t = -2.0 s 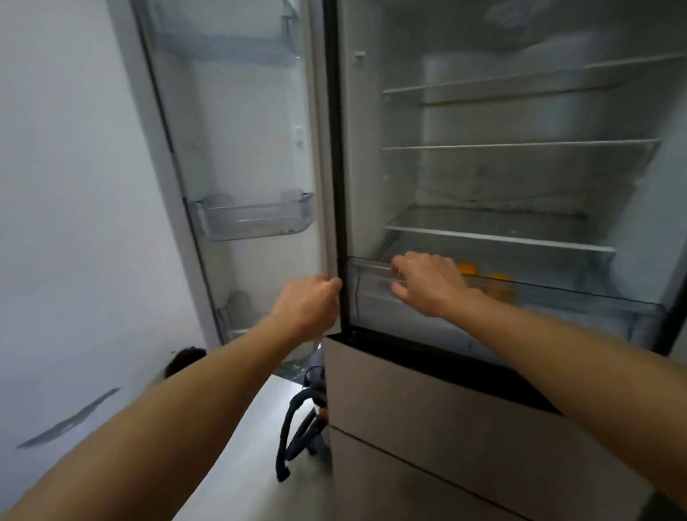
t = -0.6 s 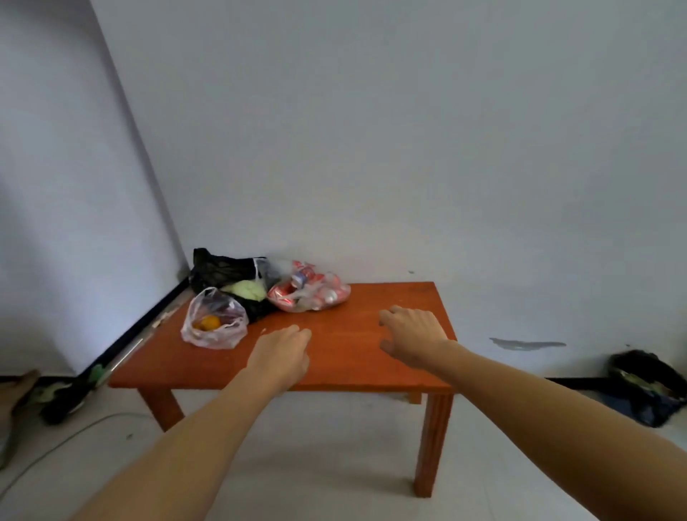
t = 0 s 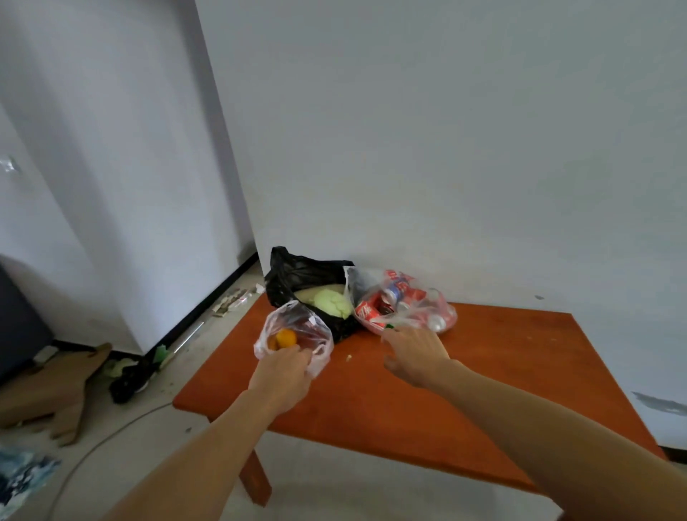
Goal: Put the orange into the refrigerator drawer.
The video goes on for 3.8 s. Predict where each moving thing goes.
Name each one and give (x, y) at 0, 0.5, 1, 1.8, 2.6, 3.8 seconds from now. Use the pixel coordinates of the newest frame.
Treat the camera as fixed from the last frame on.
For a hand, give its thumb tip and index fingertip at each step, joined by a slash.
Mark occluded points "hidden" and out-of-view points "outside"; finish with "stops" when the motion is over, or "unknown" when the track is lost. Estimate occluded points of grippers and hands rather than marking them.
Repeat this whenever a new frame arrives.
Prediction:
orange: (287, 338) (287, 338) (287, 338) (292, 336) (306, 356) (301, 348)
orange: (274, 343) hidden hidden hidden hidden (282, 321)
thin clear pinkish plastic bag: (295, 335) (295, 335) (288, 336) (277, 324) (283, 348) (273, 332)
left hand: (310, 363)/(312, 361) (271, 310)/(280, 305) (274, 318)/(289, 308) (262, 312)/(273, 310) (278, 342)/(280, 339) (272, 327)/(294, 316)
right hand: (386, 351)/(386, 343) (314, 318)/(321, 313) (301, 329)/(299, 330) (281, 343)/(299, 324) (295, 361)/(317, 344) (284, 349)/(315, 336)

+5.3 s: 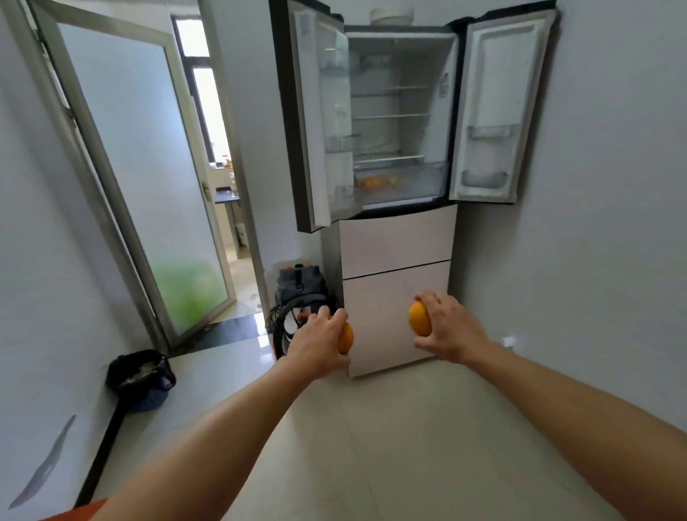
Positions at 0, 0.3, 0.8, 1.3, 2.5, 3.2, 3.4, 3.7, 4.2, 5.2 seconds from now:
orange: (421, 317) (444, 275) (444, 216) (430, 162) (407, 190) (395, 173) stops
orange: (342, 337) (376, 281) (400, 217) (397, 153) (381, 186) (385, 179) stops
clear refrigerator drawer: (397, 185) (397, 185) (397, 185) (397, 185) (397, 185) (397, 185) (402, 181) (400, 180) (389, 178) (384, 175)
left hand: (352, 358)/(345, 317) (382, 293)/(379, 263) (406, 225)/(403, 205) (402, 161)/(397, 147) (388, 184)/(382, 182) (391, 169)/(385, 170) (390, 161)/(381, 171) (387, 160)/(377, 169) (375, 157)/(368, 162) (369, 178)/(367, 171)
right hand: (411, 339)/(416, 297) (432, 282)/(437, 250) (438, 216)/(442, 193) (424, 164)/(427, 145) (406, 176)/(407, 173) (404, 166)/(408, 168) (407, 157)/(417, 168) (408, 156)/(415, 167) (400, 154)/(398, 156) (403, 165)/(402, 160)

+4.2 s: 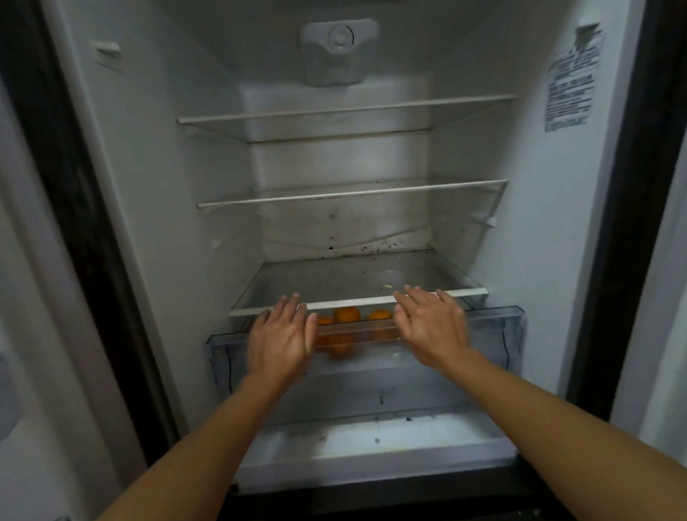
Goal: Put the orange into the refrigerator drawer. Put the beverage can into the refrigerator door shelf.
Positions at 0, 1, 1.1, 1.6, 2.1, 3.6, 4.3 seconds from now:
clear refrigerator drawer: (367, 365) (363, 340) (374, 339) (374, 339) (374, 339) hidden hidden
left hand: (311, 316)/(302, 318) (296, 376)/(296, 348) (292, 391)/(289, 377) outside unknown
right hand: (398, 306)/(397, 299) (407, 337)/(409, 313) (411, 358)/(411, 336) outside unknown

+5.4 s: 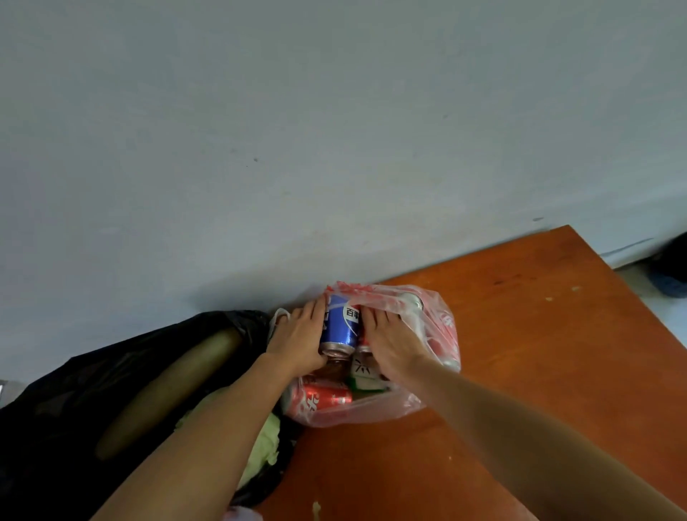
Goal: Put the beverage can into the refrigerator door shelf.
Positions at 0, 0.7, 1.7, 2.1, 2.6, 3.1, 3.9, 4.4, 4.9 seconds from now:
blue Pepsi can: (340, 325) (357, 340) (369, 348) (349, 351) (324, 427) outside hidden hidden hidden
red Coca-Cola can: (368, 331) (389, 325) (410, 306) (418, 313) (502, 422) hidden hidden hidden hidden
left hand: (331, 358)/(324, 290) (341, 332)/(342, 307) (342, 349)/(362, 313) (341, 370)/(337, 313) (319, 475)/(307, 388) outside unknown
right hand: (376, 347)/(361, 300) (383, 342)/(367, 315) (412, 335)/(414, 287) (416, 339)/(420, 290) (475, 433)/(507, 366) unknown

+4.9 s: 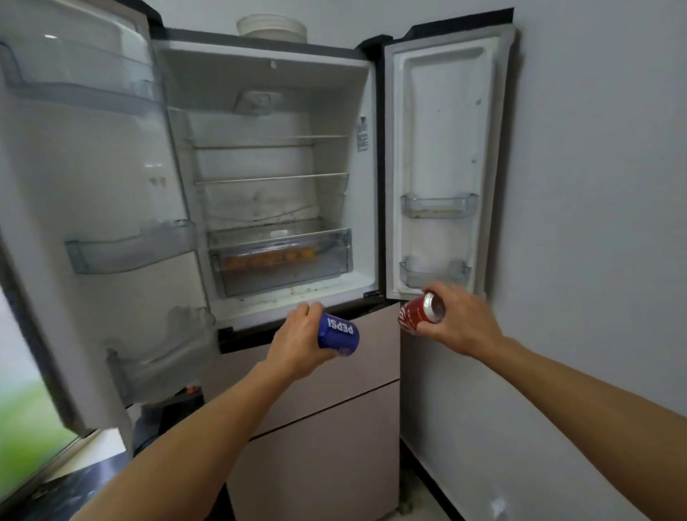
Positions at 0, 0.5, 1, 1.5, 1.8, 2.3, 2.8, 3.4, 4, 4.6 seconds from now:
blue Pepsi can: (337, 334) (400, 235) (413, 253) (424, 265) (424, 265) (421, 264) (421, 264) hidden hidden hidden
red Coca-Cola can: (421, 312) (453, 230) (448, 247) (447, 257) (445, 260) (444, 259) (463, 263) hidden hidden hidden
left hand: (340, 351)/(326, 312) (399, 246)/(390, 217) (412, 259)/(410, 231) (420, 264)/(418, 241) (420, 263)/(421, 244) (407, 266)/(406, 251) (317, 375)/(312, 372) unknown
right hand: (413, 328)/(423, 292) (448, 242)/(461, 216) (445, 259)/(451, 234) (439, 264)/(450, 247) (441, 265)/(446, 250) (441, 266)/(440, 253) (364, 338)/(355, 328) unknown

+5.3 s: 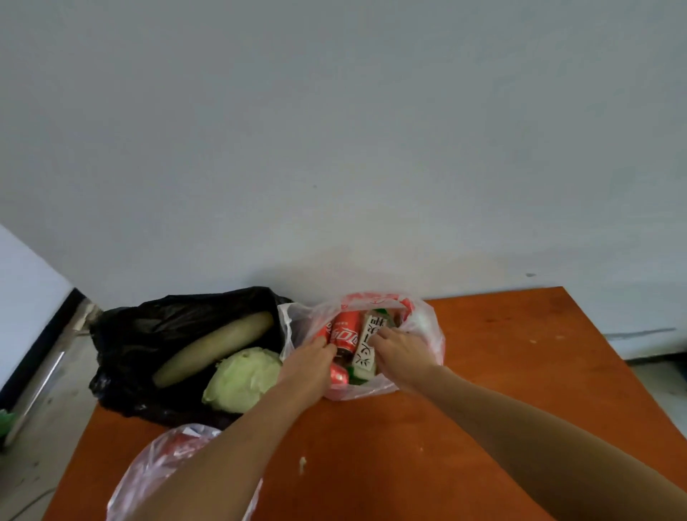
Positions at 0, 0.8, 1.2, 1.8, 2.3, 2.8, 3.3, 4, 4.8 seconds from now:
red Coca-Cola can: (333, 376) (335, 381) (326, 382) (316, 370) (445, 452) outside hidden hidden hidden
red Coca-Cola can: hidden (392, 357) (391, 355) (382, 368) outside hidden hidden hidden hidden
white plastic bag with red print: (365, 344) (371, 348) (354, 354) (354, 354) (354, 354) (354, 354) hidden hidden hidden
left hand: (329, 360)/(335, 348) (326, 385)/(338, 353) (328, 396)/(329, 358) (313, 385)/(321, 344) (445, 477)/(470, 421) unknown
right hand: (373, 351)/(368, 338) (410, 364)/(391, 340) (405, 378)/(376, 355) (374, 397)/(369, 352) outside/(603, 482) unknown

